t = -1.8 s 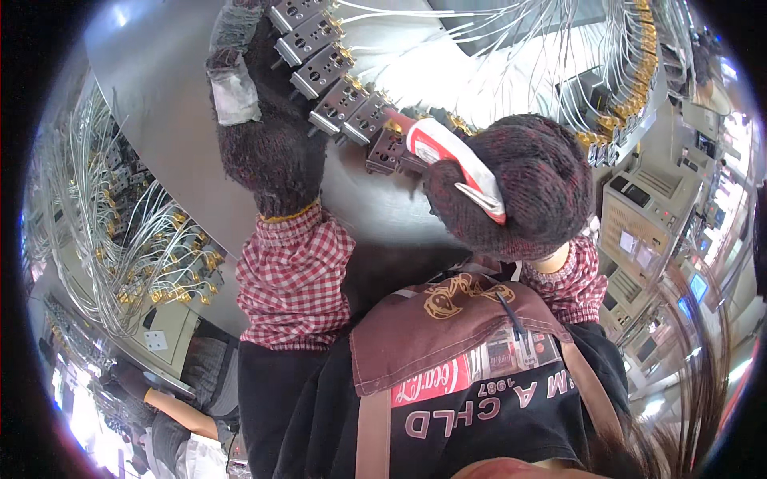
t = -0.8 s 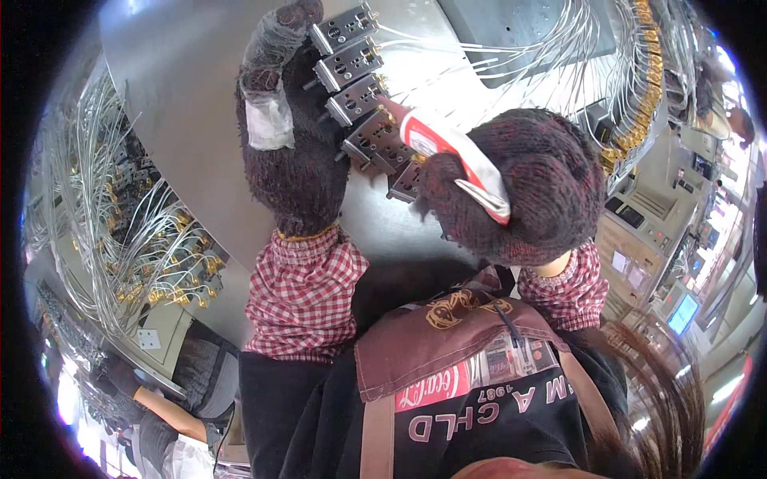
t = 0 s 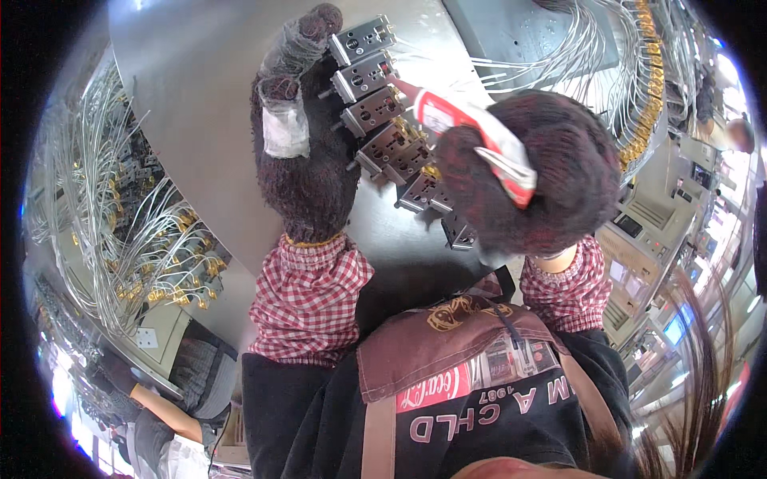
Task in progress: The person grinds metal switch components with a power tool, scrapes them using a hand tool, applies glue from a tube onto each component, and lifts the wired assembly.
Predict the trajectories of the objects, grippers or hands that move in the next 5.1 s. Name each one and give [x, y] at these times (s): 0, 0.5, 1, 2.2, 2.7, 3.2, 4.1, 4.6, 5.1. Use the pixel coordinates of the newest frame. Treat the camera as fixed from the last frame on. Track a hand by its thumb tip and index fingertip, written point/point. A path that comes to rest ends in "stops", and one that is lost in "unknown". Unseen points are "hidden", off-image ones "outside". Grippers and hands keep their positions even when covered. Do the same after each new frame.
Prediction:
red and white glue tube: [476, 129] [472, 85] [592, 123] [557, 113] [502, 73] [442, 91] [500, 216] [495, 178] [473, 157]
bundle of wired metal switches: [407, 132] [419, 142] [445, 128] [282, 223] [208, 369] [209, 289] hidden hidden hidden
bundle of wired metal switches: hidden hidden outside outside outside outside outside [302, 117] [309, 131]
left hand: [251, 95]/[305, 32] [269, 89]/[322, 27] [274, 50]/[294, 19] [227, 171]/[197, 149] [175, 415]/[186, 407] [188, 318]/[172, 318] outside [352, 18]/[319, 2] [352, 18]/outside
right hand: [435, 175]/[452, 109] [441, 118]/[464, 82] [589, 132]/[594, 106] [565, 114]/[557, 101] [513, 71]/[505, 61] [443, 85]/[440, 70] [509, 212]/[507, 218] [497, 170]/[499, 173] [465, 150]/[473, 152]

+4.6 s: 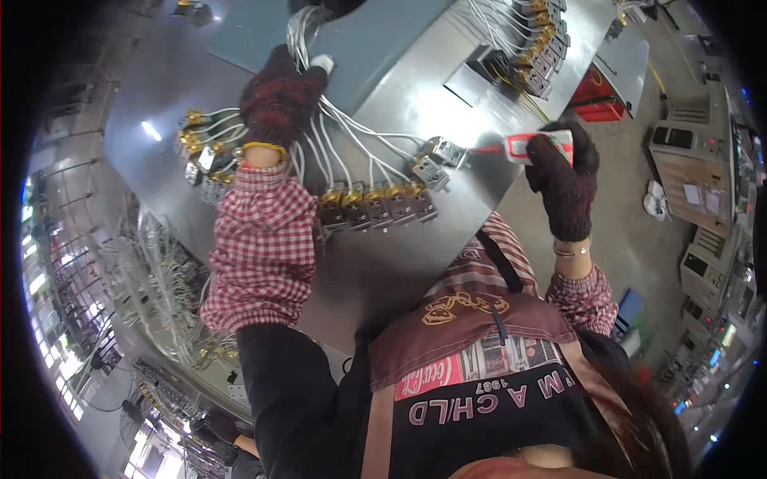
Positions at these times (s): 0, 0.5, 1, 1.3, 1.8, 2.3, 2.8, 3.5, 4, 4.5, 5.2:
red and white glue tube: [535, 147] [502, 135] [499, 148] [492, 168] [488, 191] [473, 220] [452, 221] [428, 231] [413, 226] [458, 200] [537, 199]
bundle of wired metal switches: [324, 168] [336, 177] [332, 183] [335, 179] [336, 183] [335, 183] [334, 181] [338, 180] [338, 178] [365, 174] [363, 165]
left hand: [325, 59]/[290, 59] [323, 59]/[274, 57] [309, 77]/[287, 53] [315, 58]/[283, 50] [320, 58]/[292, 48] [318, 57]/[291, 46] [320, 52]/[291, 47] [329, 48]/[292, 47] [336, 45]/[296, 47] [354, 51]/[324, 49] [209, 167]/[219, 144]
right hand: [532, 138]/[536, 141] [489, 132]/[500, 131] [488, 150]/[501, 133] [486, 168]/[498, 145] [465, 207]/[476, 188] [452, 266]/[442, 241] [443, 262]/[418, 237] [421, 257]/[390, 227] [402, 254]/[371, 228] [448, 208]/[454, 178] [536, 193]/[541, 187]

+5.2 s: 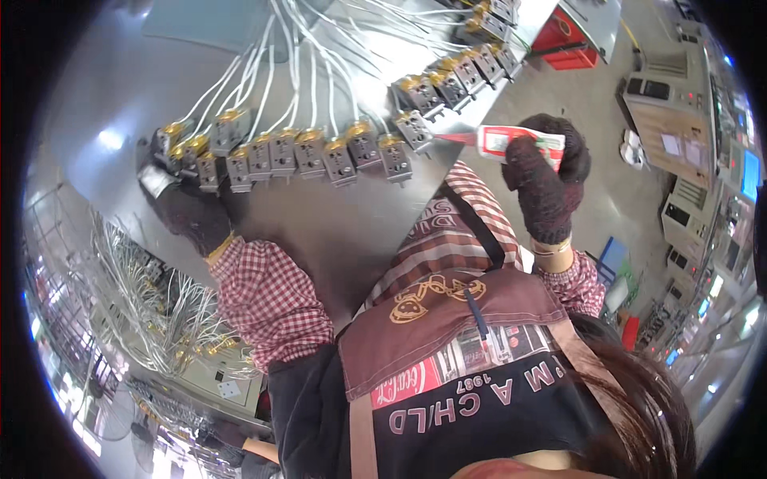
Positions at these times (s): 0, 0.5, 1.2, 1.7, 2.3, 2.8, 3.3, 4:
red and white glue tube: [513, 143] [484, 128] [468, 160] [451, 163] [419, 170] [394, 162] [369, 150] [340, 169]
bundle of wired metal switches: [306, 126] [317, 130] [314, 126] [313, 123] [314, 119] [312, 117] [303, 117] [285, 131]
left hand: [145, 160]/[155, 133] [140, 179]/[145, 147] [146, 172]/[152, 140] [148, 169]/[154, 139] [144, 166]/[153, 135] [146, 165]/[153, 133] [148, 166]/[160, 132] [148, 171]/[157, 139]
right hand: [511, 136]/[516, 129] [460, 138]/[479, 118] [442, 189]/[458, 152] [421, 191]/[438, 148] [388, 198]/[400, 150] [367, 200]/[376, 150] [347, 199]/[353, 148] [318, 209]/[316, 157]

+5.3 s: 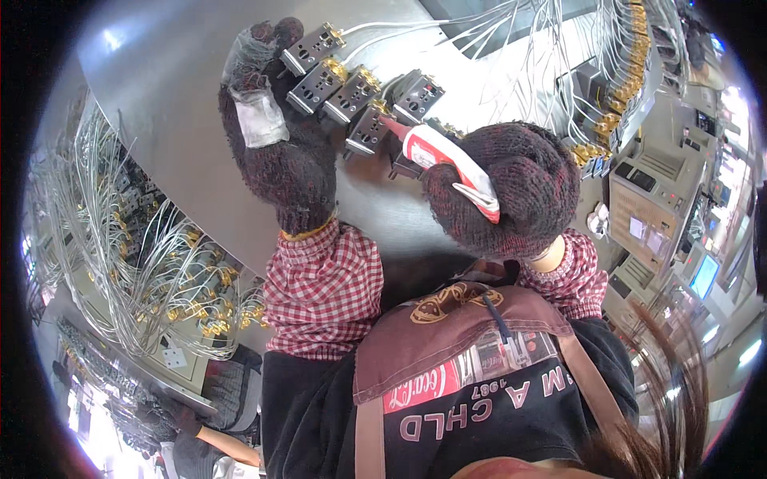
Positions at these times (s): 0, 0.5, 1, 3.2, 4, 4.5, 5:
red and white glue tube: [448, 159] [450, 139] [466, 141] [582, 184] [524, 42] [492, 150] [493, 177]
bundle of wired metal switches: [401, 90] [394, 91] [396, 93] [252, 223] [227, 280] hidden hidden
left hand: [227, 88]/[262, 34] [241, 104]/[264, 38] [222, 103]/[259, 45] [164, 98]/[150, 72] [183, 306]/[167, 313] unknown
right hand: [410, 201]/[431, 154] [407, 190]/[430, 136] [413, 196]/[436, 134] [589, 182]/[583, 171] [544, 42]/[529, 20] [503, 134]/[491, 134] [503, 165]/[494, 148]

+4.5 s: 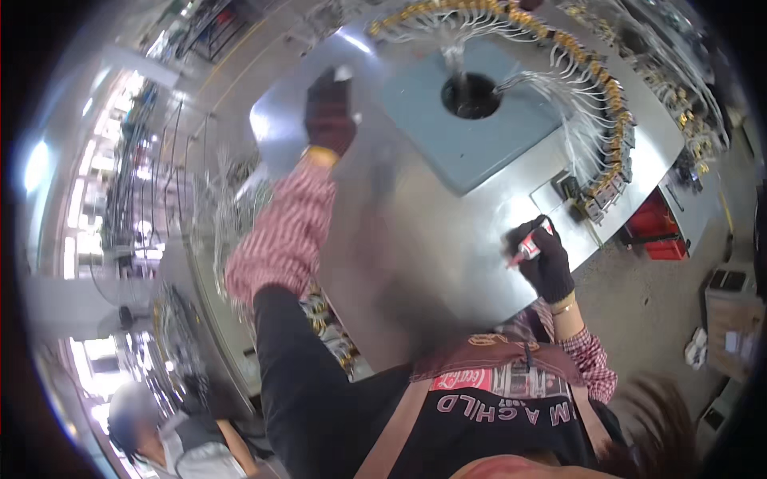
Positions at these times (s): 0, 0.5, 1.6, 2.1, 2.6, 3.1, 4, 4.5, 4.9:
red and white glue tube: [532, 242] [525, 252] [554, 270] [545, 269] [551, 297] [532, 306] [518, 318] [510, 322] [500, 311]
bundle of wired metal switches: [446, 24] [414, 30] [409, 260] [411, 263] [411, 264] [412, 265] [416, 265] [418, 266] [428, 263]
left hand: [351, 101]/[342, 74] [416, 71]/[418, 70] [431, 154]/[412, 121] [423, 151]/[414, 116] [428, 153]/[416, 117] [429, 151]/[412, 112] [435, 149]/[417, 111] [438, 150]/[427, 115] [452, 147]/[438, 112]
right hand: [537, 228]/[530, 231] [529, 242]/[524, 233] [551, 259]/[555, 259] [533, 265]/[544, 250] [534, 292]/[548, 281] [522, 305]/[536, 294] [498, 320]/[509, 305] [479, 332]/[487, 318] [473, 330]/[477, 316]

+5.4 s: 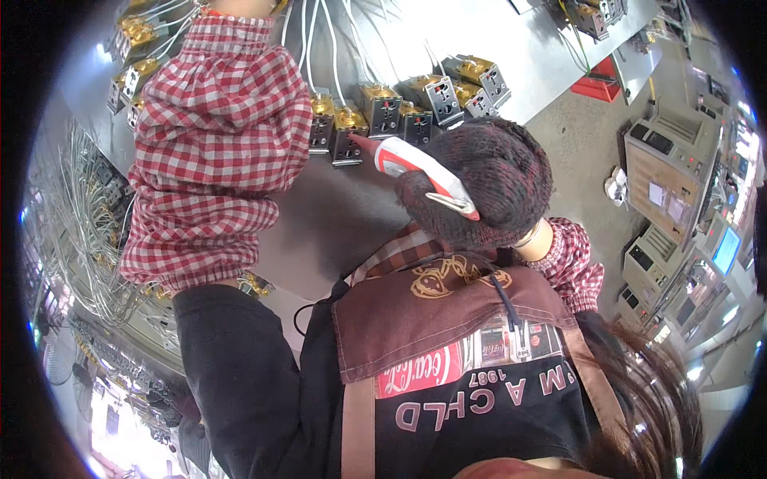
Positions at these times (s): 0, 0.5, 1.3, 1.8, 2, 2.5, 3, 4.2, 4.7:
red and white glue tube: [422, 169] [405, 155] [579, 130] [556, 126] [553, 121] [552, 139] [531, 148] [500, 118] [481, 127]
bundle of wired metal switches: [326, 84] [339, 79] [379, 47] [359, 61] [348, 56] [352, 57] [354, 58] [361, 61] [366, 60]
right hand: [389, 183]/[393, 162] [383, 183]/[384, 158] [575, 129]/[579, 121] [557, 117]/[563, 118] [551, 110]/[559, 114] [537, 131]/[550, 126] [483, 169]/[514, 133] [448, 158]/[476, 116] [440, 170]/[463, 129]

